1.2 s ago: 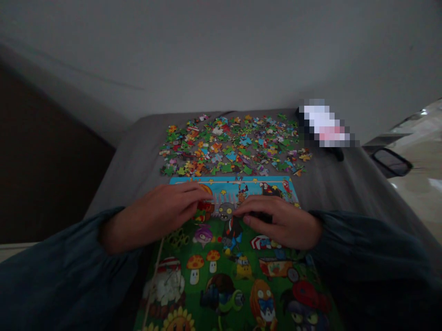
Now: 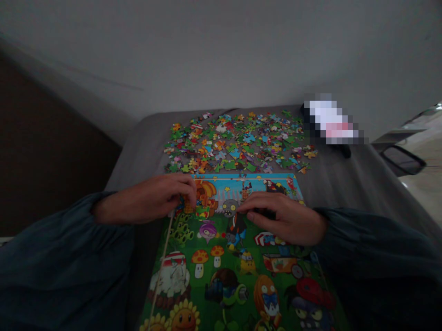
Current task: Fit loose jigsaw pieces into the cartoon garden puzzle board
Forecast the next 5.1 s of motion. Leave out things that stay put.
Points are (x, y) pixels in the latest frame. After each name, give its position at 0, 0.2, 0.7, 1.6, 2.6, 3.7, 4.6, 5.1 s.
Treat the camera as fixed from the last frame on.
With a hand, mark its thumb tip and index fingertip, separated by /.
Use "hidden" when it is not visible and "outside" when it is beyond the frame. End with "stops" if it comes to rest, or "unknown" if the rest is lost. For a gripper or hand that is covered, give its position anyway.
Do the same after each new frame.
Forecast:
left hand: (186, 195)/(196, 210) (201, 207)/(205, 198) (179, 208)/(177, 204) (175, 197)/(180, 194) (178, 201)/(179, 194) (177, 203)/(176, 192) (191, 167)/(185, 168) (205, 151)/(205, 143)

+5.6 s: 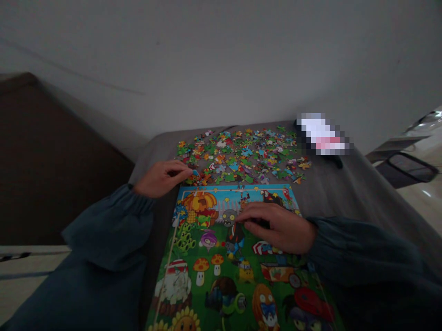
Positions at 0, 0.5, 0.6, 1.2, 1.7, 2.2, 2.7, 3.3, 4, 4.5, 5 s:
sky-blue jigsaw piece: (195, 173) (189, 186) (189, 188) (186, 189) (186, 193) (186, 192) (187, 192) (183, 195) (180, 192) (186, 191) (186, 191)
left hand: (194, 172)/(192, 177) (190, 185)/(191, 185) (190, 189)/(189, 189) (190, 195)/(183, 188) (192, 200)/(186, 195) (195, 204)/(189, 189) (194, 204)/(186, 192) (196, 206)/(187, 199) (195, 198)/(186, 183) (193, 178)/(196, 174) (187, 170)/(192, 168)

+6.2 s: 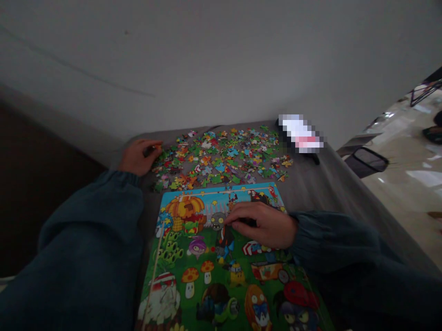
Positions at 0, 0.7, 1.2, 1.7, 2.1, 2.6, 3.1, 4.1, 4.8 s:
orange jigsaw piece: (157, 147) (154, 154) hidden hidden hidden (154, 159) stops
white jigsaw piece: hidden hidden hidden (202, 147) (180, 166) (165, 251) (165, 258) (188, 164) (190, 163)
left hand: (160, 149)/(160, 143) (151, 146)/(154, 154) (195, 146)/(195, 144) (209, 149)/(205, 145) (187, 173)/(182, 162) (169, 262)/(172, 242) (171, 269)/(175, 249) (186, 181)/(188, 172) (185, 178)/(188, 172)
right hand: (233, 224)/(223, 229) (234, 224)/(223, 228) (231, 224)/(220, 228) (231, 224)/(220, 228) (233, 224)/(222, 229) (234, 226)/(224, 230) (234, 225)/(224, 229) (234, 225)/(223, 229) (260, 178)/(250, 177)

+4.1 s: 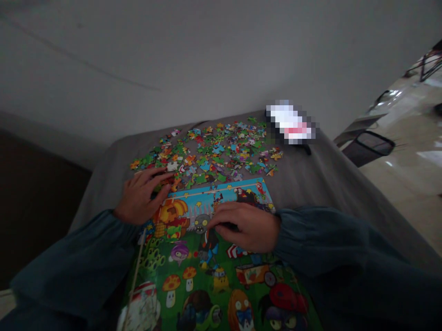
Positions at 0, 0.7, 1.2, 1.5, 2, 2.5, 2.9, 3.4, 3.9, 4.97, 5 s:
left hand: (170, 184)/(174, 175) (168, 182)/(174, 174) (160, 210)/(163, 177) (156, 204)/(161, 179) (156, 204)/(159, 179) (156, 202)/(159, 179) (155, 202)/(159, 181) (155, 204)/(161, 182) (152, 211)/(158, 183) (182, 238)/(193, 220) (182, 238)/(193, 221)
right hand: (218, 229)/(206, 233) (246, 177)/(236, 175) (251, 171)/(243, 160) (241, 179)/(232, 169) (235, 176)/(226, 166) (239, 174)/(231, 172) (240, 174)/(230, 173) (242, 174)/(230, 174) (242, 176)/(228, 175) (251, 149)/(246, 141) (250, 149)/(246, 141)

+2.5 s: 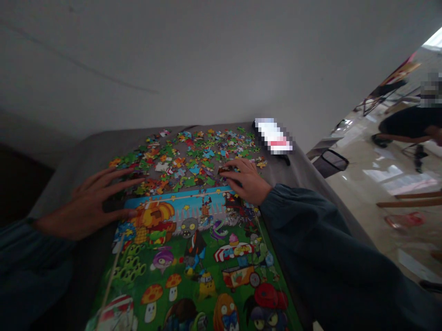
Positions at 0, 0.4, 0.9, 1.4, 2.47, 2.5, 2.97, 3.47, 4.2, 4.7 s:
purple jigsaw piece: hidden hidden hidden hidden hidden hidden hidden (243, 161) (184, 235) (162, 218)
left hand: (136, 206)/(141, 181) (135, 206)/(142, 183) (134, 208)/(143, 184) (134, 215)/(143, 185) (171, 242)/(183, 223) (171, 241)/(183, 223) (171, 231)/(181, 219) (142, 201)/(148, 180) (167, 244)/(178, 233) (166, 225)/(163, 206)
right hand: (228, 180)/(219, 177) (229, 180)/(218, 178) (230, 180)/(218, 179) (230, 181)/(217, 180) (239, 157)/(235, 149) (238, 157)/(235, 149) (244, 161)/(234, 156) (245, 161)/(244, 160) (186, 278)/(178, 262) (250, 164)/(242, 156)

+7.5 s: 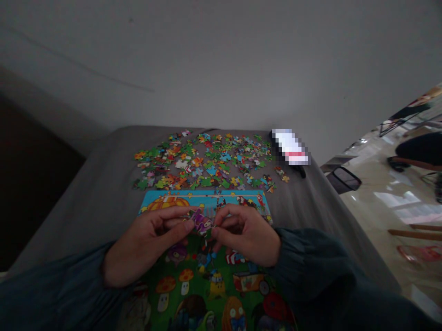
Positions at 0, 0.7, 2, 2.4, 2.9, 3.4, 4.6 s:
purple jigsaw piece: (199, 221) (195, 225) (200, 241) (201, 244) (202, 245) (203, 244) (199, 240)
left hand: (201, 223)/(202, 216) (206, 234)/(203, 236) (207, 241)/(203, 246) (210, 247)/(209, 251) (210, 252)/(189, 265) (209, 243)/(189, 264) (206, 241)/(198, 259)
right hand: (203, 239)/(216, 230) (207, 242)/(212, 240) (206, 241)/(211, 227) (207, 238)/(208, 224) (206, 243)/(209, 229) (206, 239)/(209, 229) (205, 239)/(207, 237)

